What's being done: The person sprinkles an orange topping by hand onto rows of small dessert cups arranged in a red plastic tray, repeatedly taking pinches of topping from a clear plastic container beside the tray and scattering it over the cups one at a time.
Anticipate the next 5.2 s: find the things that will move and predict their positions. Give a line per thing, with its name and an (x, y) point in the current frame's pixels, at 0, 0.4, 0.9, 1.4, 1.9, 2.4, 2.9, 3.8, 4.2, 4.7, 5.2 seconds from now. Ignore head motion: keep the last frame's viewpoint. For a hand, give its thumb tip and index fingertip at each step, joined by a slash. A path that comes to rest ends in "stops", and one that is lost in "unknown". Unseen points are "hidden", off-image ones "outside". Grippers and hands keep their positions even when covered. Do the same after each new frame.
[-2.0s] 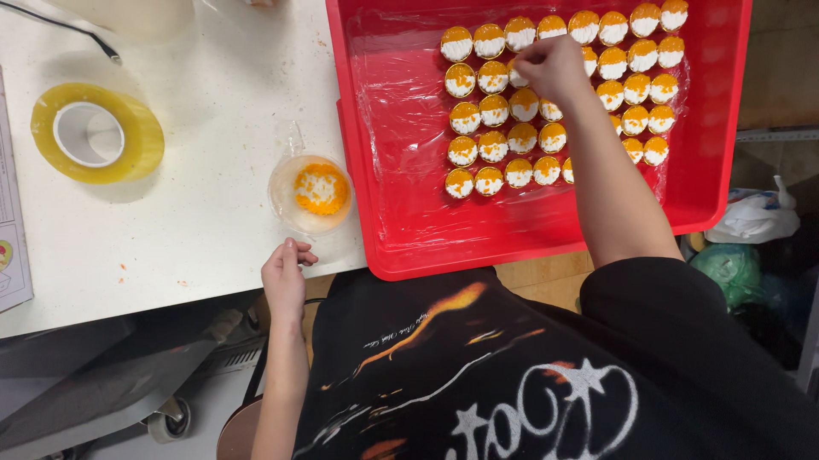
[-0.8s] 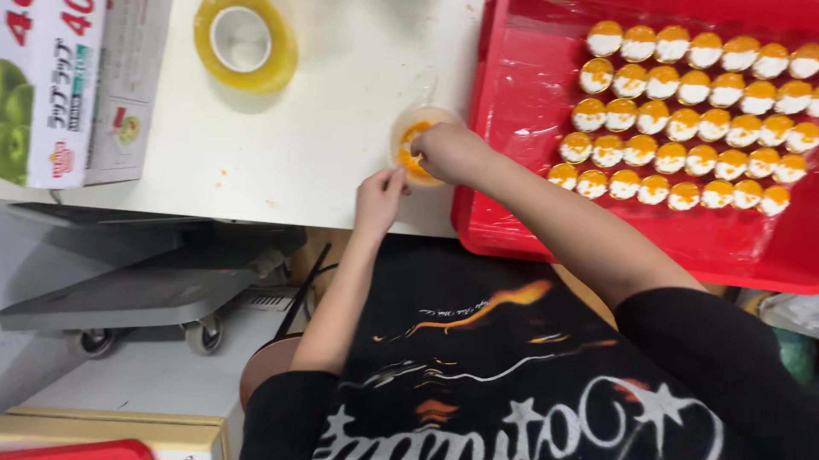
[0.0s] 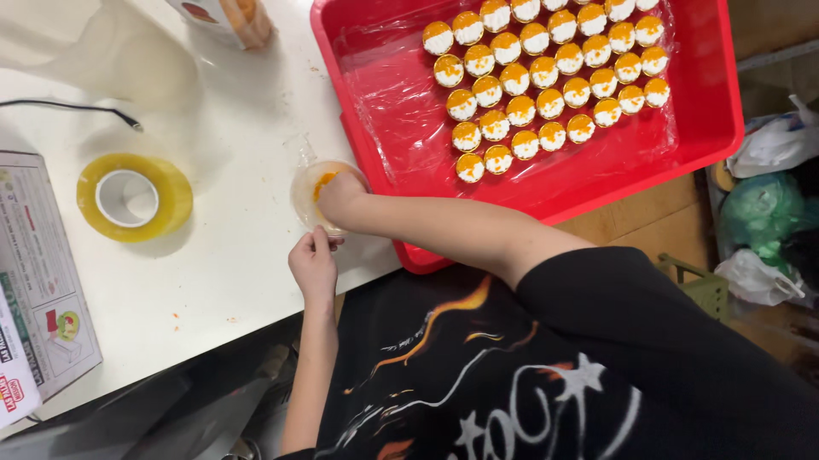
left hand: (320, 226)/(337, 239) (315, 230)/(334, 243) (291, 274)/(311, 268) (329, 282)/(342, 274) (332, 277)/(349, 272) (335, 239)/(343, 235) (339, 206)/(351, 217) (318, 271)/(338, 270) (331, 269)/(351, 266) (333, 227)/(341, 233) (335, 202)/(342, 211)
right hand: (340, 212)/(343, 208) (331, 217)/(330, 211) (530, 44)/(529, 39) (528, 42)/(524, 40) (534, 36)/(536, 32) (370, 185)/(360, 180) (354, 207)/(350, 195) (537, 37)/(537, 38) (539, 31)/(535, 29) (379, 171)/(370, 164) (355, 181)/(356, 176)

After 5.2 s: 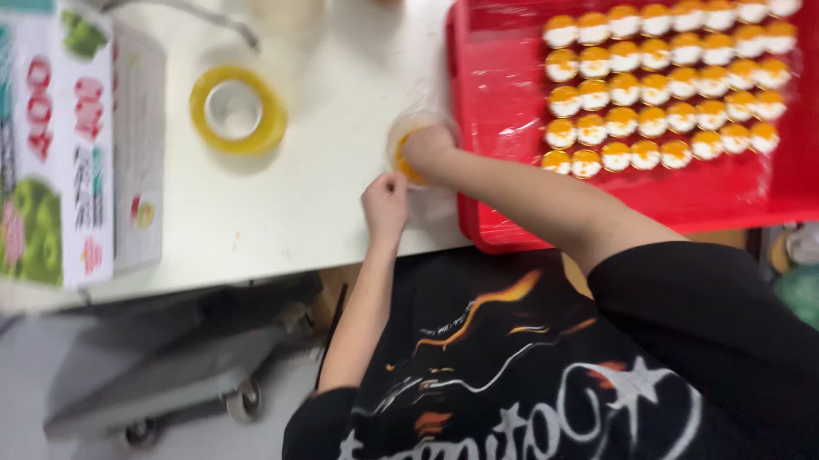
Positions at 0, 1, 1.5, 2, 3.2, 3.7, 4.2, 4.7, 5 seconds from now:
pinch of orange topping: hidden (648, 58) (645, 54) hidden (484, 110) (671, 61) (669, 57) (681, 53) (676, 59)
left hand: (400, 172)/(403, 183) (363, 252)/(381, 260) (383, 257)/(401, 262) (384, 259)/(401, 261) (346, 204)/(365, 212) (399, 218)/(407, 216) (451, 216)/(457, 212) stops
right hand: (418, 160)/(420, 156) (652, 64)/(649, 59) (651, 55)/(651, 53) (623, 44)/(619, 43) (492, 119)/(491, 112) (674, 65)/(674, 63) (680, 61)/(674, 60) (692, 55)/(683, 49) (686, 60)/(687, 57)

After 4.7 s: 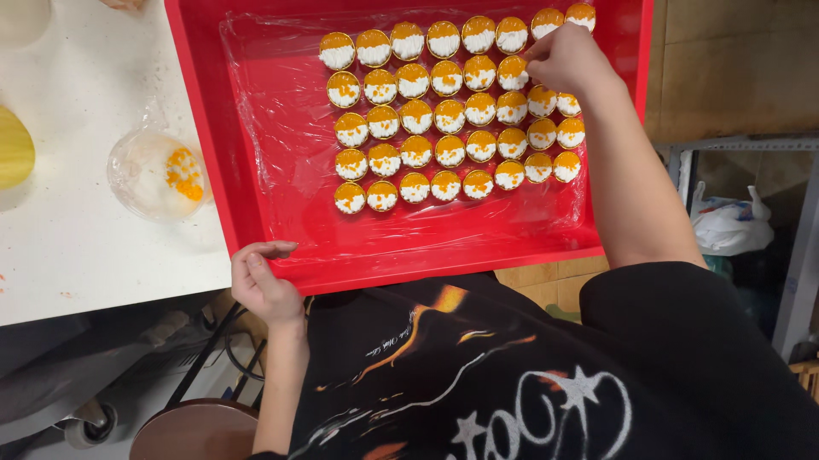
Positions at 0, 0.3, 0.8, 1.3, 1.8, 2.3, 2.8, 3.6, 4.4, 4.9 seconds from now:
pinch of orange topping: (526, 63) (526, 68) (445, 93) (354, 121) (251, 152) (560, 67) (548, 61) (549, 57) (551, 54) hidden
left hand: (251, 253)/(270, 247) (245, 250)/(267, 246) (219, 237)/(216, 234) (228, 176)/(241, 187) (167, 211)/(197, 222) (207, 228)/(235, 224) (283, 238)/(306, 238) (298, 235)/(323, 238) (307, 236)/(327, 239) (305, 236)/(323, 236)
right hand: (535, 66)/(529, 58) (533, 70)/(537, 66) (436, 69)/(446, 67) (266, 173)/(269, 164) (260, 161)/(263, 154) (559, 67)/(562, 65) (552, 64)/(552, 62) (555, 58)/(553, 53) (557, 53)/(557, 51) (570, 55)/(569, 43)

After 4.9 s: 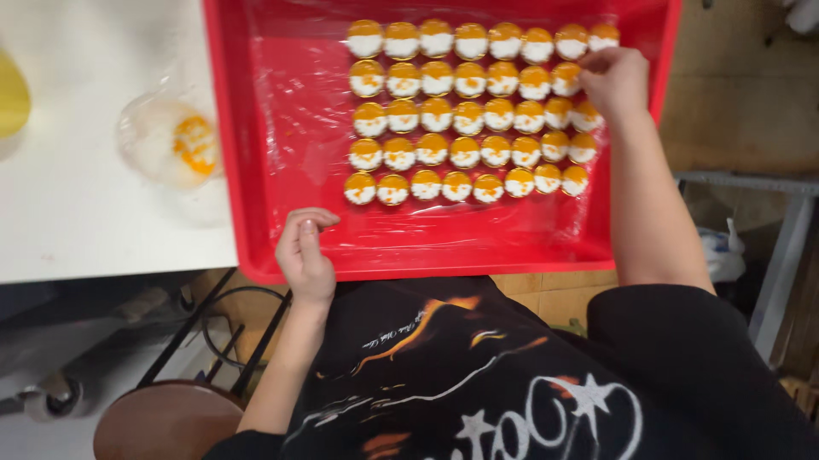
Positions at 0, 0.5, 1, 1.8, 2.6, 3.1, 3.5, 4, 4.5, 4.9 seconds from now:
pinch of orange topping: hidden hidden hidden (561, 87) (573, 74) (586, 79) hidden hidden hidden (238, 124)
left hand: (309, 222)/(326, 224) (222, 207)/(216, 205) (232, 172)/(247, 181) (151, 229)/(185, 236) (156, 281)/(191, 272) (158, 280)/(190, 268) (156, 281)/(188, 269) (210, 180)/(231, 198) (233, 165)/(244, 176) (161, 185)/(190, 198)
right hand: (582, 72)/(582, 61) (335, 157)/(331, 144) (269, 177)/(270, 170) (552, 87)/(556, 87) (580, 74)/(580, 73) (589, 77)/(594, 73) (610, 67)/(604, 62) (319, 143)/(318, 132) (277, 163)/(281, 148) (254, 131)/(257, 127)

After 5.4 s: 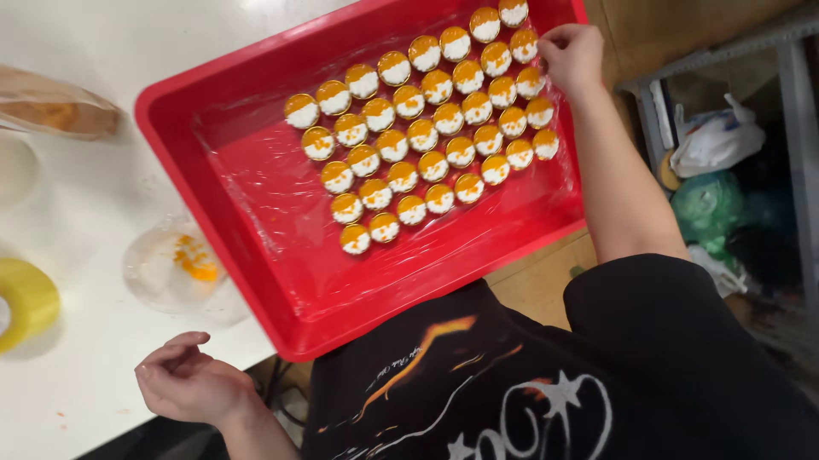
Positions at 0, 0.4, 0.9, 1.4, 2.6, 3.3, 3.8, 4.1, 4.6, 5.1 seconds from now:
pinch of orange topping: (539, 43) (524, 46) (527, 28) outside hidden (272, 190) (532, 11) (520, 6) (526, 1) outside
left hand: (142, 369)/(180, 356) (206, 366)/(239, 349) (218, 349)/(254, 332) (232, 351)/(267, 334) (236, 248)/(252, 256) (165, 304)/(203, 315) (201, 327)/(240, 329) (243, 329)/(279, 329) (265, 318)/(297, 318) (266, 315)/(298, 314)
right hand: (539, 43)/(538, 43) (527, 47)/(528, 40) (533, 28)/(532, 21) outside (244, 230)/(238, 226) (276, 205)/(281, 197) (531, 5)/(531, 5) (519, 2)/outside outside outside

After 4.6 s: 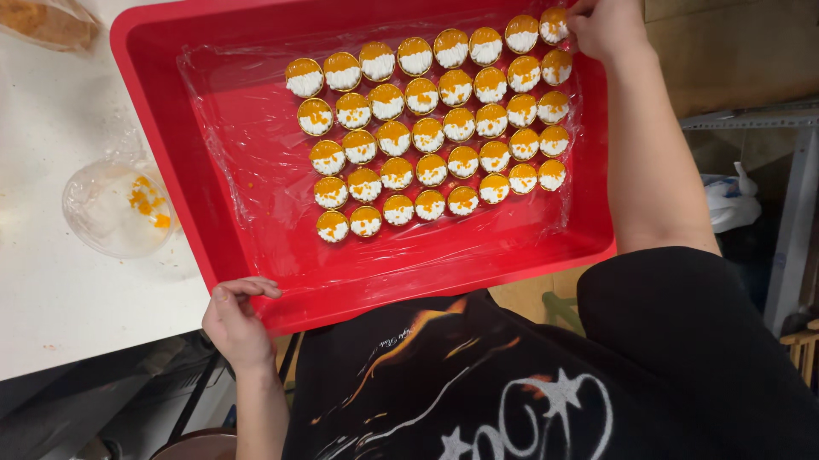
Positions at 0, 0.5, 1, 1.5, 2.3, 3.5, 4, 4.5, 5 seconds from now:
pinch of orange topping: (567, 20) (572, 16) (563, 18) (573, 15) (539, 20) hidden (209, 175) (543, 26) (537, 24)
left hand: (217, 288)/(253, 294) (219, 284)/(255, 290) (230, 278)/(266, 285) (237, 275)/(274, 281) (236, 281)/(275, 285) (197, 212)/(199, 230) (153, 226)/(175, 238) (146, 314)/(174, 313) (185, 310)/(213, 310)
right hand: (567, 17)/(565, 16) (581, 17)/(572, 5) (573, 20)/(563, 12) (573, 15)/(573, 12) (544, 20)/(538, 11) (238, 209)/(246, 198) (216, 184)/(219, 182) (542, 20)/(542, 22) (534, 24)/(542, 16)

